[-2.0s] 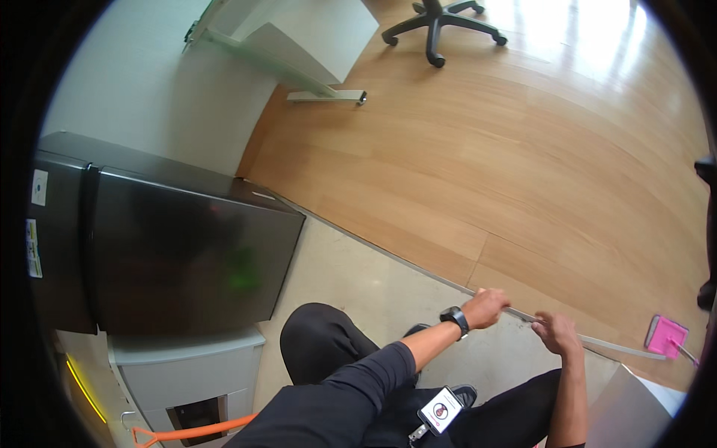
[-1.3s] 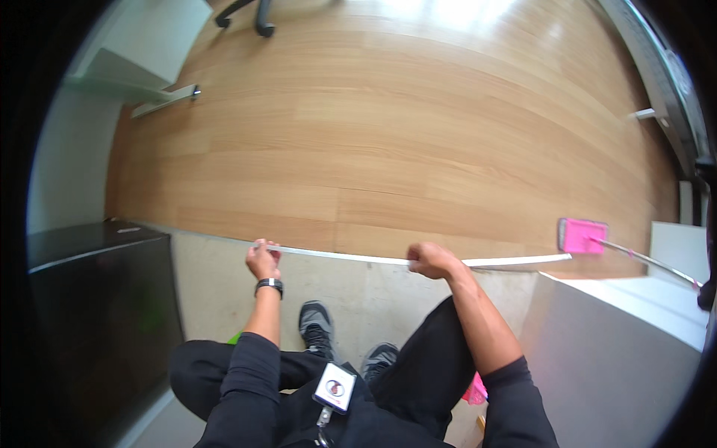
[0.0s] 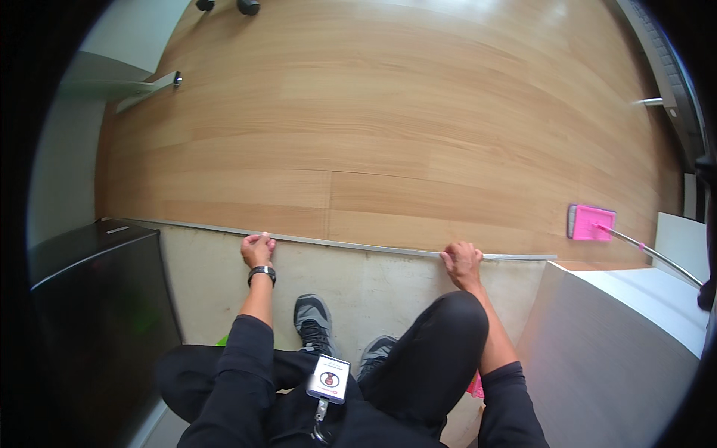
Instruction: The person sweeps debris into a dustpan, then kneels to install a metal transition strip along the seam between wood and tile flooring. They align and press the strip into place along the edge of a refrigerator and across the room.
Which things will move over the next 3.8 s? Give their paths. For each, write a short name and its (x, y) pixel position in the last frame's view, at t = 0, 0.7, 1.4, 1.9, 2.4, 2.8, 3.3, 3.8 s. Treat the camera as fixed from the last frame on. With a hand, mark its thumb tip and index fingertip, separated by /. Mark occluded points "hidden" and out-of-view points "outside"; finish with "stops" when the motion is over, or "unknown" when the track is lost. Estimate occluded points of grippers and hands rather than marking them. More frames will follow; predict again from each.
long metal transition strip: (336, 243) (302, 242) (315, 243) (338, 246) (336, 247) (337, 246) (330, 247) (330, 246)
left hand: (265, 232)/(257, 235) (266, 237)/(240, 240) (269, 241)/(233, 228) (250, 238)/(219, 228) (248, 237)/(222, 232) (247, 236)/(214, 227) stops
right hand: (443, 254)/(447, 253) (440, 258)/(445, 254) (434, 256)/(444, 255) (476, 261)/(493, 253) (468, 264)/(499, 253) (519, 248)/(523, 256) (529, 247)/(528, 252) (528, 253)/(527, 257)

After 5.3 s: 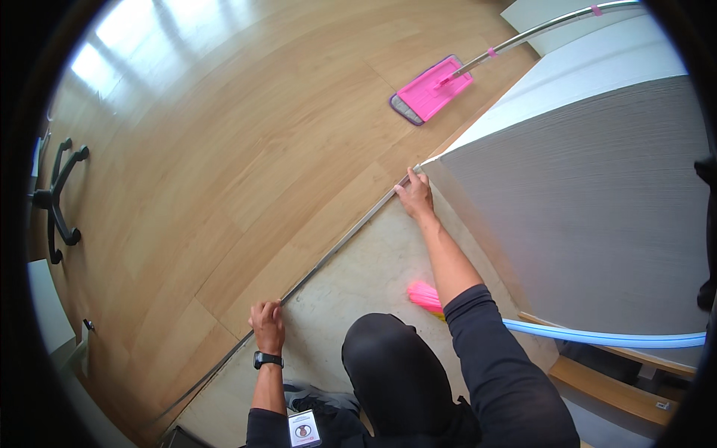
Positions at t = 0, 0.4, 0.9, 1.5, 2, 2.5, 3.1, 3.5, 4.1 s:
long metal transition strip: (286, 297) (285, 299) (246, 341) (247, 341) (246, 340) (244, 343) stops
left hand: (278, 310)/(280, 304) (279, 309)/(273, 301) (283, 307)/(234, 304) (286, 306)/(236, 306) (289, 305)/(237, 306) (292, 307)/(239, 309) (295, 303)/(241, 306) (298, 301)/(243, 304) (279, 304)/(231, 312)
right hand: (396, 187)/(410, 168) (396, 187)/(413, 168) (400, 189)/(419, 166) (399, 193)/(423, 165) (368, 227)/(410, 181) (366, 229)/(407, 184) (343, 249)/(389, 199) (342, 251)/(386, 199) (334, 261)/(372, 203)

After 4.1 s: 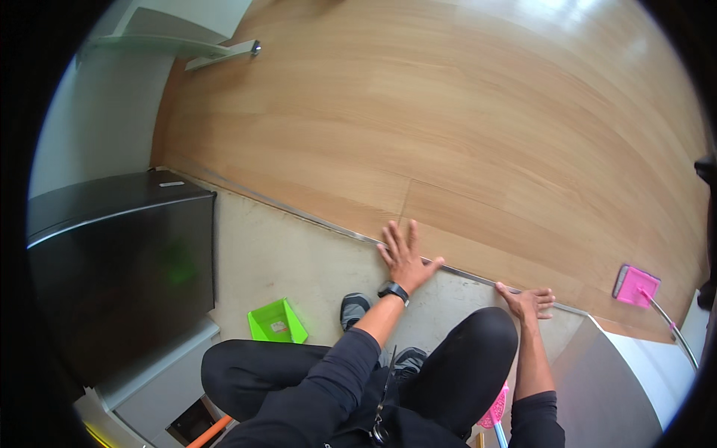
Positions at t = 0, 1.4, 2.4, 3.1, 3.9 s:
long metal transition strip: (370, 240) (358, 236) (327, 226) (293, 216) (235, 193)
left hand: (441, 259)/(407, 217) (334, 228)/(290, 193) (295, 213)/(252, 193) (293, 211)/(254, 198) (300, 212)/(272, 203)
right hand: (498, 287)/(551, 292) (507, 286)/(554, 293) (497, 263)/(533, 259) (443, 145)/(461, 116) (216, 188)/(215, 161)

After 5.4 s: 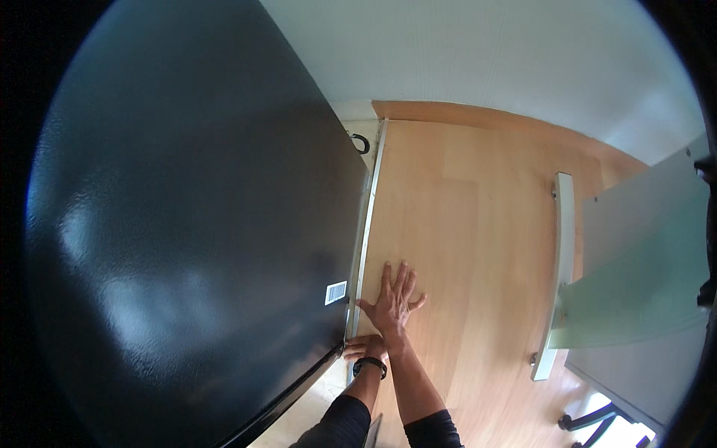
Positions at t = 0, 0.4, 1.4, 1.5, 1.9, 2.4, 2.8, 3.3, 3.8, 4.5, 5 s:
long metal transition strip: (355, 325) (357, 315) (354, 325) (354, 326) (360, 278) (364, 195) (363, 217) (360, 201) (356, 209) (359, 230) (373, 209)
left hand: (392, 337)/(354, 341) (403, 341)/(371, 345) (409, 340)/(377, 350) (407, 342)/(363, 350) (444, 233)/(404, 205) (414, 179)/(376, 157) (421, 184)/(378, 160) (409, 198)/(377, 169) (401, 228)/(366, 201) (407, 233)/(375, 208) (411, 234)/(381, 207)
right hand: (368, 299)/(391, 265) (369, 226)/(377, 202) (441, 250)/(459, 226) (463, 267)/(486, 245) (463, 275)/(488, 253) (461, 276)/(487, 256) (460, 278)/(486, 258) (460, 277)/(486, 256) (459, 277)/(485, 259) (461, 279)/(488, 263) (363, 168)/(369, 163)

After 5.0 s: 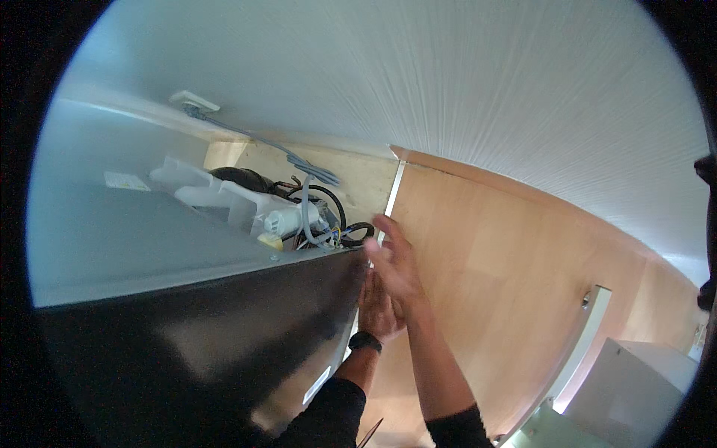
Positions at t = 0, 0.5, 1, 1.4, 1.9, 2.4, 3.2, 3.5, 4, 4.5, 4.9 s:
long metal transition strip: (382, 233) (387, 215) (390, 208) (377, 254) (345, 343) (345, 343) (330, 386) (329, 386) (328, 386) (333, 377) outside
dark grey refrigerator: (179, 314) (191, 309) (186, 301) (175, 296) (175, 296) (175, 296) (182, 310) (184, 317) (188, 328) (139, 328) (139, 328)
left hand: (413, 306)/(385, 269) (413, 309)/(386, 272) (409, 305)/(386, 269) (414, 304)/(389, 268) (401, 318)/(390, 301) (300, 400)/(300, 389) (272, 370)/(287, 362) (273, 370)/(289, 363) (276, 370)/(292, 363) (248, 395)/(265, 387) outside/(298, 442)
right hand: (366, 244)/(378, 225) (347, 233)/(359, 238) (346, 226)/(357, 235) (402, 267)/(411, 254) (427, 384)/(440, 381) (358, 410)/(369, 397) (333, 395)/(370, 380) unknown

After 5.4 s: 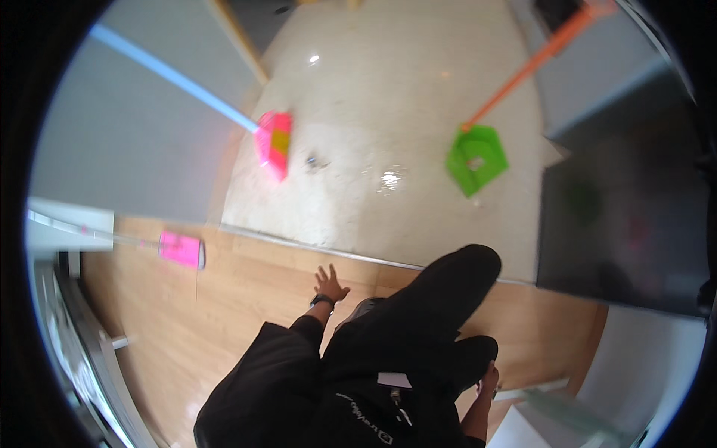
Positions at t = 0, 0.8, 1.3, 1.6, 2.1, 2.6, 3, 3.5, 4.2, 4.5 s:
long metal transition strip: (375, 261) (375, 261) (410, 264) (409, 265) (401, 262) (383, 262) (376, 258) (387, 266) stops
left hand: (350, 291)/(329, 264) (340, 274)/(336, 245) (373, 289)/(386, 261) (366, 282)/(384, 263) (349, 273)/(352, 249) (312, 277)/(300, 264) (249, 251)/(238, 241) (240, 242)/(240, 229) (225, 241)/(223, 238) (227, 238)/(224, 234)
right hand: (494, 358)/(485, 361) (494, 335)/(487, 331) (436, 294)/(453, 271) (433, 293)/(449, 271) (438, 288)/(451, 269) (468, 294)/(482, 280) (458, 286)/(472, 271) (448, 292)/(472, 278) (437, 274)/(470, 276) (427, 271)/(461, 274)

